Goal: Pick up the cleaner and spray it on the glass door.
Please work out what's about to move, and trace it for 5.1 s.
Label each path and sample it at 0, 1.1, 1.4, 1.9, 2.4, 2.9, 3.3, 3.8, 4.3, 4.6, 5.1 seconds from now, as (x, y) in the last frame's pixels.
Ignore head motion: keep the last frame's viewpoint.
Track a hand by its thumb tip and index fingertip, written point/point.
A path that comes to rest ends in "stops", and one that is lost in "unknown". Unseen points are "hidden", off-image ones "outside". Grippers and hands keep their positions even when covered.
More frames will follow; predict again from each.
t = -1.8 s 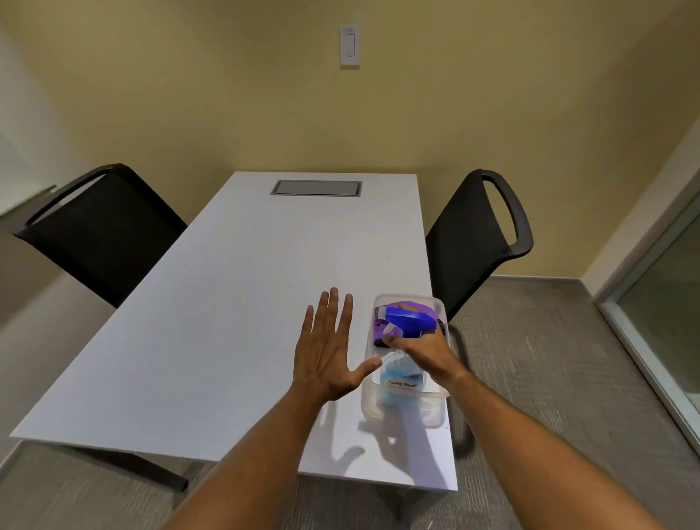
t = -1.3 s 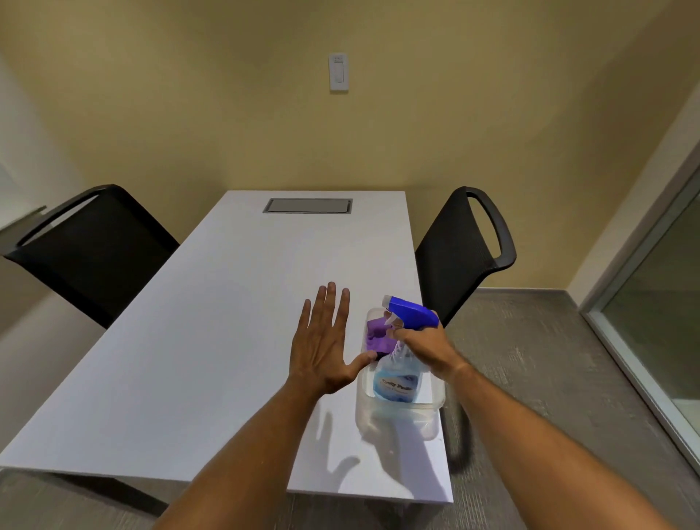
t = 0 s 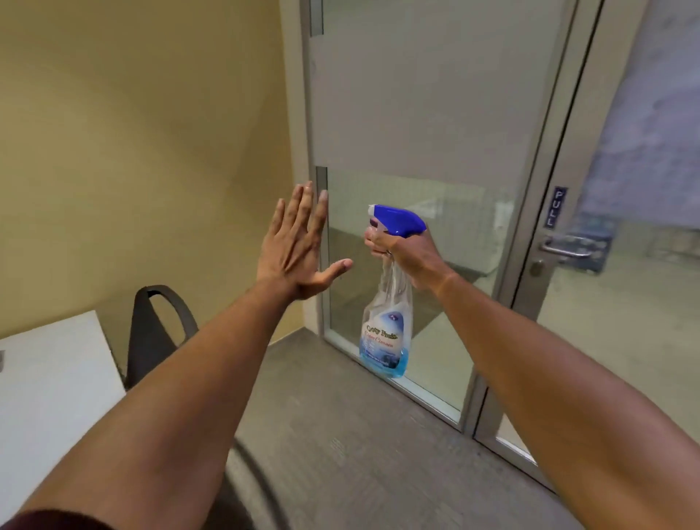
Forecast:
clear spray bottle with blue trigger head: (390, 299) (692, 226) outside outside outside outside outside outside (689, 185) (616, 199) (482, 216)
left hand: (351, 255)/(320, 190) (650, 168)/(648, 111) (696, 140)/(693, 83) outside outside outside outside (688, 136)/(686, 87) (653, 155)/(643, 106) (599, 174)/(585, 125) (458, 199)/(436, 151)
right hand: (365, 234)/(373, 225) (699, 154)/outside outside outside outside outside outside outside (688, 132)/outside (611, 149)/(621, 139) (458, 169)/(457, 164)

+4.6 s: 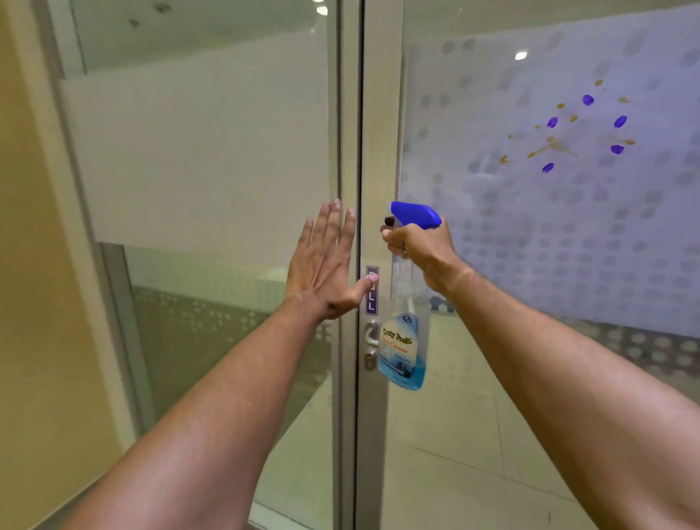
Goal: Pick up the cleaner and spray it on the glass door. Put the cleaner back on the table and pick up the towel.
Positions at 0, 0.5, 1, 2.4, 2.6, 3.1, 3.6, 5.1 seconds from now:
clear spray bottle with blue trigger head: (407, 301) (182, 374) hidden hidden hidden hidden hidden hidden
left hand: (376, 272)/(347, 207) (122, 352)/(54, 264) unknown
right hand: (386, 236)/(398, 222) (116, 293)/(131, 278) unknown

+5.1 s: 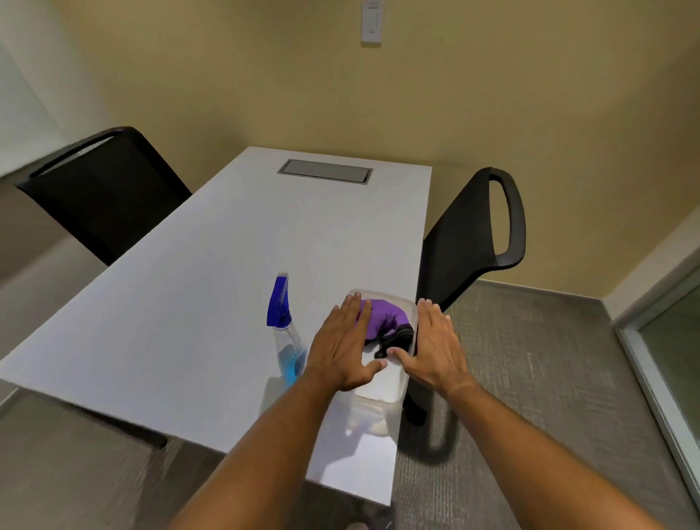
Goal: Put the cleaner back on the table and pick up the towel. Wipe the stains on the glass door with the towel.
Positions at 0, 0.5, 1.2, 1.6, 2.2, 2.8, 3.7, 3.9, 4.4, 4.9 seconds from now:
purple towel with black trim: (385, 325) (384, 321) (381, 315) (410, 311) outside outside hidden hidden hidden hidden
left hand: (388, 354)/(370, 298) (377, 318)/(367, 304) (360, 305)/(362, 297) (401, 290)/(396, 274) outside outside unknown
right hand: (386, 344)/(422, 296) (396, 313)/(399, 313) (395, 311)/(396, 309) (429, 322)/(436, 311) outside outside unknown

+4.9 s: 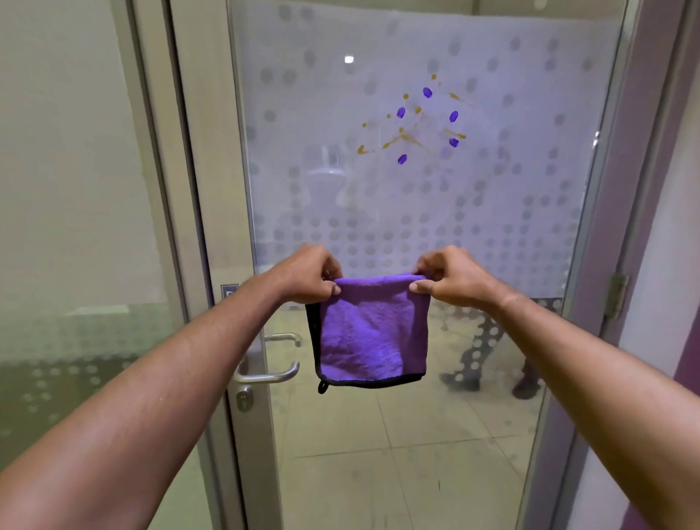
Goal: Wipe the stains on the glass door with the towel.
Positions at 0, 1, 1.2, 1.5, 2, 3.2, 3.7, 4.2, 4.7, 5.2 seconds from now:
purple towel with black trim: (371, 331) (373, 193) (378, 153) (378, 135) (376, 138) (404, 137) (408, 121) (451, 114) (481, 138) (487, 160)
left hand: (334, 289)/(336, 288) (341, 145)/(339, 139) (346, 99)/(346, 90) (348, 82)/(347, 73) (339, 85)/(310, 39) (311, 99)/(296, 56) (327, 110)/(305, 62) (335, 114)/(316, 65) stops
right hand: (414, 287)/(417, 283) (416, 135)/(420, 126) (422, 94)/(428, 85) (421, 81)/(419, 72) (376, 113)/(374, 85) (365, 125)/(374, 89) (366, 124)/(367, 88) (415, 79)/(433, 48) (454, 107)/(477, 78) (460, 142)/(473, 109)

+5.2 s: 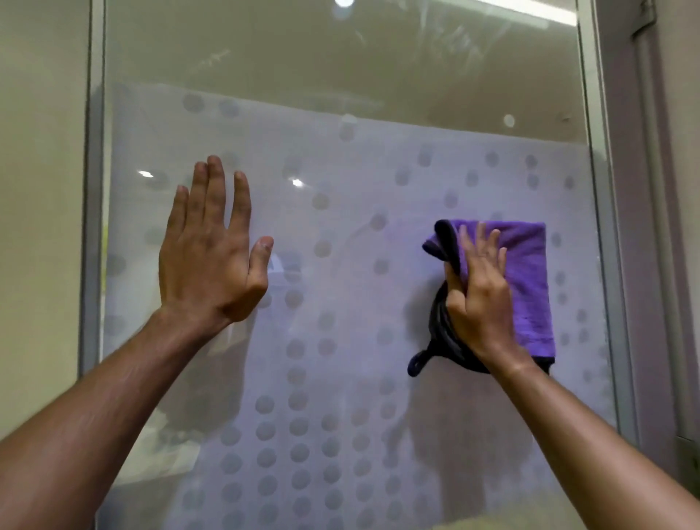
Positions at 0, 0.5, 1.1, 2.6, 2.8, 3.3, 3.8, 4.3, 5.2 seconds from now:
purple towel with black trim: (494, 295) (434, 250) (424, 324) (391, 301) (389, 309) (391, 325) (305, 356) (300, 363) (238, 420)
left hand: (265, 236)/(232, 167) (266, 236)/(233, 167) (264, 235)/(232, 168) (253, 250)/(225, 184) (262, 235)/(240, 194) (309, 242)/(302, 253) (315, 242)/(316, 235) (282, 251)/(283, 237) (149, 321)/(147, 308)
right hand: (451, 270)/(461, 229) (380, 260)/(377, 211) (373, 331)/(369, 271) (342, 287)/(346, 230) (339, 291)/(347, 233) (333, 303)/(342, 242) (368, 290)/(375, 255) (390, 314)/(381, 313) (327, 325)/(317, 311)

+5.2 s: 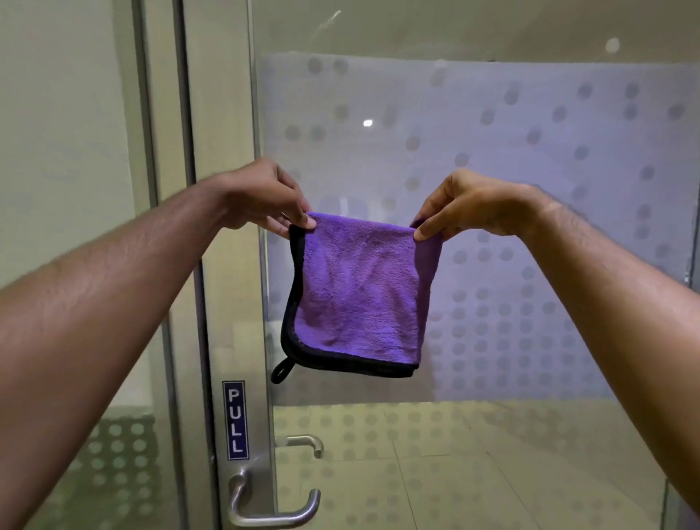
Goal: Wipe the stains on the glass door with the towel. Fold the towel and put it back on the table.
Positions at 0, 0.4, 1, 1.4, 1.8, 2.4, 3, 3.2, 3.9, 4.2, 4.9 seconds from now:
purple towel with black trim: (361, 295) (319, 333) (264, 388) outside hidden hidden hidden hidden hidden hidden hidden
left hand: (309, 229)/(307, 221) (261, 262)/(259, 257) (168, 313)/(167, 303) outside unknown
right hand: (420, 239)/(412, 230) (376, 266)/(372, 258) (326, 300)/(319, 290) (146, 398)/(136, 384) unknown

